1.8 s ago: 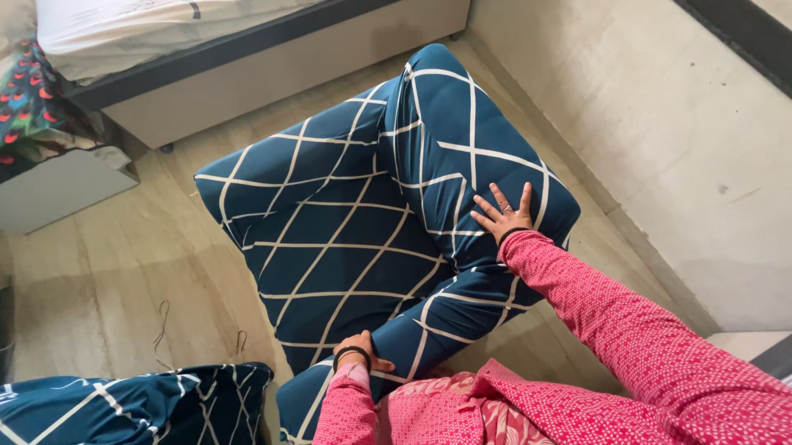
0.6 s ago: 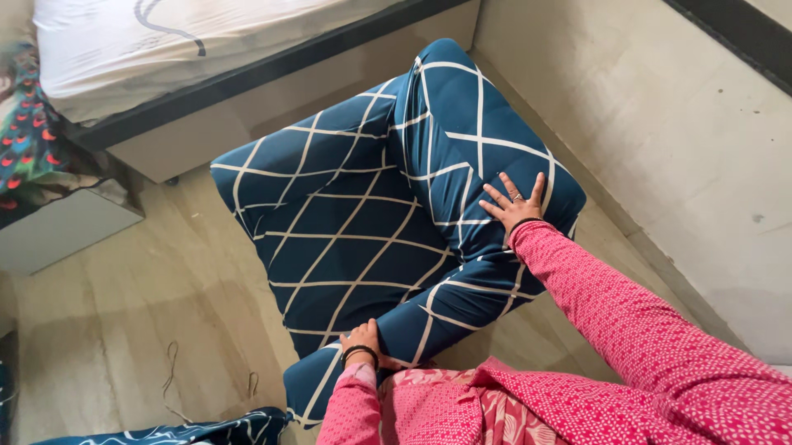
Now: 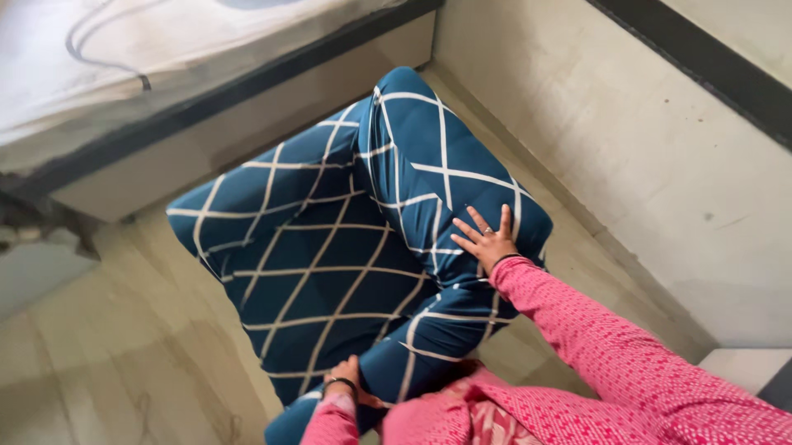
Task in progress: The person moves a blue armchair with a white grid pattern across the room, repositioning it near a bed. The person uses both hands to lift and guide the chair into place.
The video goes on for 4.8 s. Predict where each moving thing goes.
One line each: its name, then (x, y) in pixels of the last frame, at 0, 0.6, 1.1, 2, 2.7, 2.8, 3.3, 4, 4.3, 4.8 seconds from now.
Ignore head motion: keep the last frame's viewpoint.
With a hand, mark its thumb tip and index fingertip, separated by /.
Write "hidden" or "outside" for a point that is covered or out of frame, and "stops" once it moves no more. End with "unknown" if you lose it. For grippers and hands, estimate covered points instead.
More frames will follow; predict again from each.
blue armchair with white grid pattern: (365, 247) (374, 250) (367, 238) (362, 216) (356, 185) (355, 184) (366, 247) (364, 233) (369, 236) (348, 246)
left hand: (379, 409)/(355, 361) (391, 378)/(356, 361) (371, 356)/(344, 352) (368, 326)/(341, 321) (363, 292)/(337, 284) (366, 293)/(338, 284) (395, 387)/(357, 338) (388, 391)/(361, 338) (312, 430)/(306, 379) (264, 438)/(283, 411)
right hand: (483, 245)/(453, 237) (481, 262)/(450, 237) (467, 238)/(447, 224) (468, 203)/(439, 193) (457, 176)/(433, 169) (458, 176)/(434, 170) (486, 244)/(449, 229) (481, 266)/(445, 230) (420, 300)/(409, 282) (346, 389)/(333, 359)

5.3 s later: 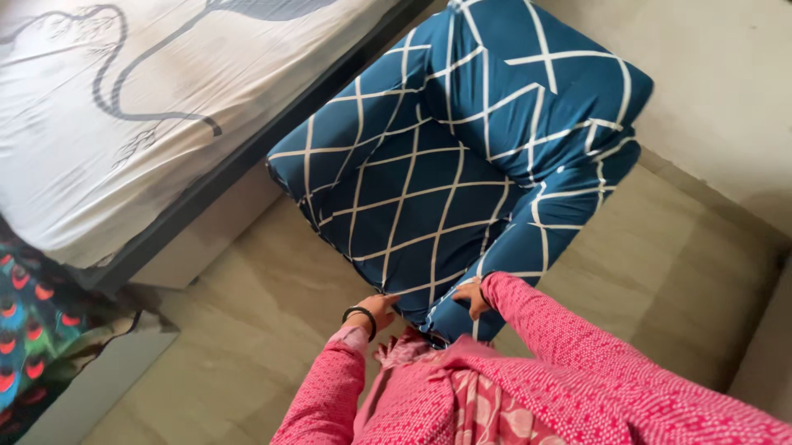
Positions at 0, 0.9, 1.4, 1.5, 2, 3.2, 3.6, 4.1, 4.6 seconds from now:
blue armchair with white grid pattern: (458, 167) (455, 162) (474, 152) (475, 149) (475, 143) (485, 144) (485, 146) (484, 135) (475, 142)
left hand: (393, 318)/(400, 297) (284, 214)/(291, 185) (294, 155)/(316, 140) (296, 154)/(318, 140) (305, 157)/(335, 126) (336, 134)/(339, 89) (338, 125)/(342, 81) (345, 108)/(350, 65) (344, 103)/(349, 60)
right hand: (474, 320)/(457, 299) (327, 185)/(341, 159) (338, 129)/(366, 110) (336, 131)/(364, 109) (338, 132)/(359, 105) (340, 121)/(360, 90) (342, 112)/(362, 82) (348, 93)/(369, 64) (357, 108)/(362, 103)

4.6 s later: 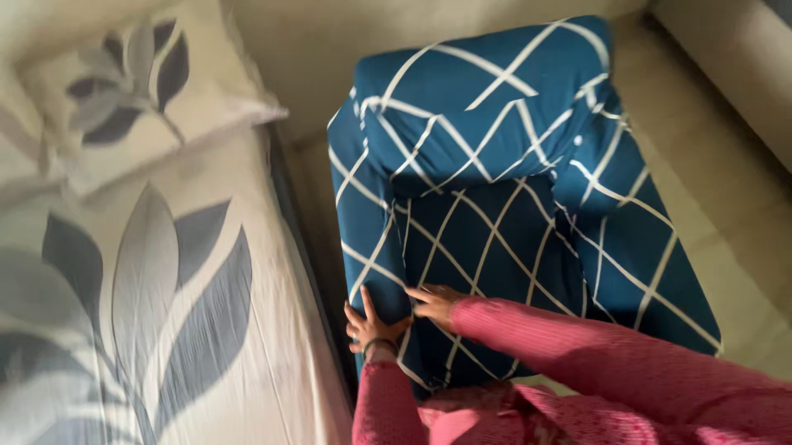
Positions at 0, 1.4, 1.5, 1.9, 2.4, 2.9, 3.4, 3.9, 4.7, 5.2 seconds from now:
blue armchair with white grid pattern: (501, 204) (462, 213) (462, 213) (462, 213) (462, 213) (469, 217) (469, 218) (484, 224) (478, 224) (486, 217)
left hand: (412, 323)/(360, 286) (653, 249)/(649, 238) (628, 246)/(640, 240) (640, 200)/(650, 205) (648, 169)/(648, 169) (618, 129)/(613, 129) (597, 71)/(566, 95) (613, 36)/(567, 87) (596, 39)/(552, 101) (599, 30)/(556, 92)
right hand: (427, 310)/(418, 300) outside/(751, 295) (786, 308)/(747, 300) (791, 183)/(760, 177) (720, 100)/(680, 87) (613, 79)/(607, 24) (632, 52)/outside (622, 30)/(568, 1) (609, 38)/(556, 28) (628, 21)/outside

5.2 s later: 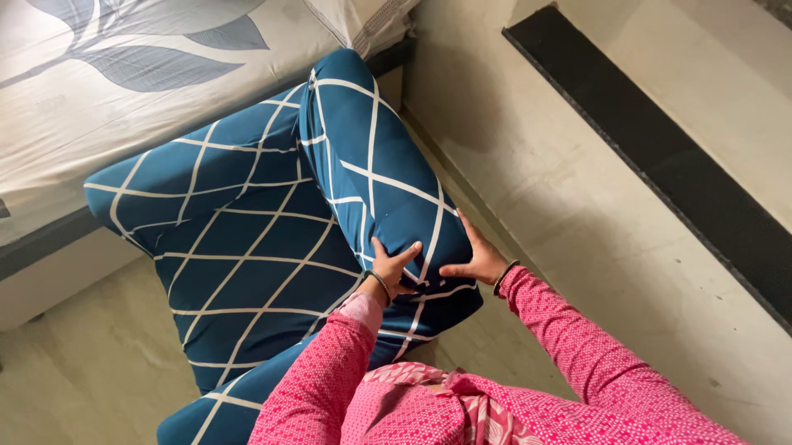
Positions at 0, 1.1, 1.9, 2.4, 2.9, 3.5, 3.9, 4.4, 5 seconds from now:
blue armchair with white grid pattern: (291, 241) (291, 239) (309, 248) (291, 248) (330, 217) (330, 217) (330, 217) (54, 195) (155, 148)
left hand: (419, 243)/(372, 237) (419, 247)/(380, 229) outside outside outside outside outside outside outside/(40, 136)
right hand: (442, 271)/(460, 206) (420, 257)/(424, 187) (383, 313)/(390, 268) outside/(248, 421) outside outside outside outside/(4, 190) (58, 123)/(100, 103)

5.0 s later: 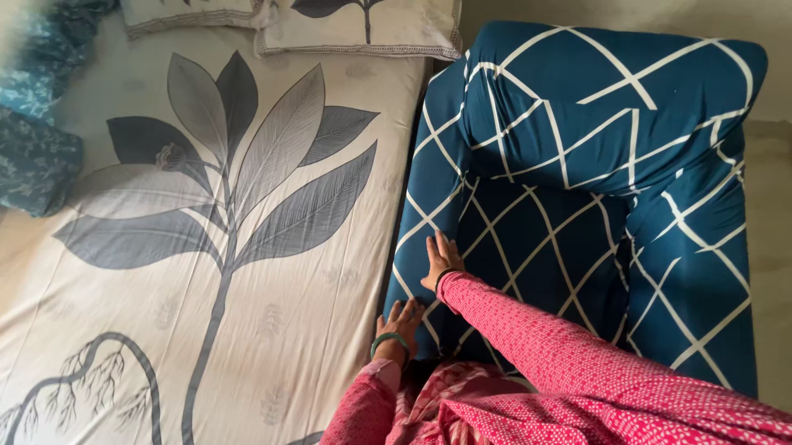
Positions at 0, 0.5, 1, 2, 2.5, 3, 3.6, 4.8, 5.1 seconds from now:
blue armchair with white grid pattern: (575, 198) (554, 199) (551, 204) (558, 193) (571, 178) (576, 160) (578, 137) (594, 120) (597, 119)
left hand: (410, 345)/(421, 306) (387, 330)/(414, 296) (390, 318)/(410, 295) (397, 305)/(423, 284) (417, 269)/(432, 256) (415, 272)/(436, 233) (412, 253)/(437, 212) (418, 224)/(443, 182) (433, 199)/(447, 175)
right hand: (422, 282)/(433, 234) (414, 277)/(418, 221) (422, 273)/(420, 220) (430, 263)/(426, 209) (434, 248)/(431, 195) (447, 226)/(438, 178) (445, 203)/(440, 156) (448, 177)/(448, 129) (453, 173)/(450, 125)

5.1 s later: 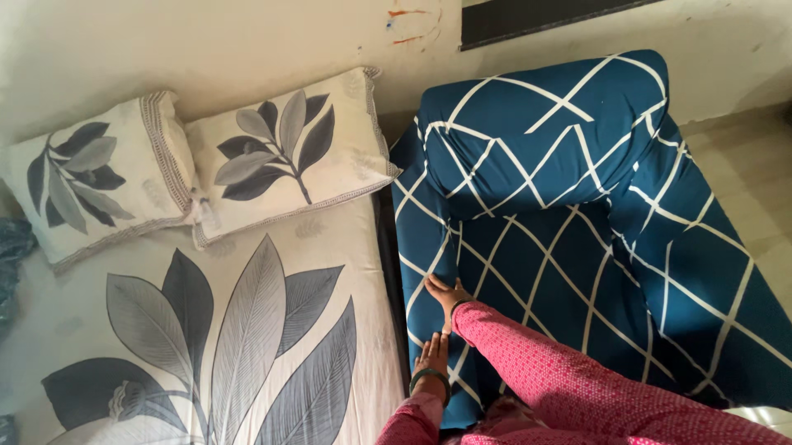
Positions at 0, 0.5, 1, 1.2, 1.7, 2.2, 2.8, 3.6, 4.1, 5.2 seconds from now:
blue armchair with white grid pattern: (569, 235) (577, 248) (637, 312) (649, 309) (690, 264) (670, 252) (685, 255) (739, 236) (716, 236) (724, 247)
left hand: (439, 366)/(442, 331) (463, 369)/(455, 330) outside/(512, 427) outside outside outside outside outside outside outside
right hand: (449, 335)/(425, 281) (554, 358)/(526, 332) outside outside outside outside outside outside outside outside

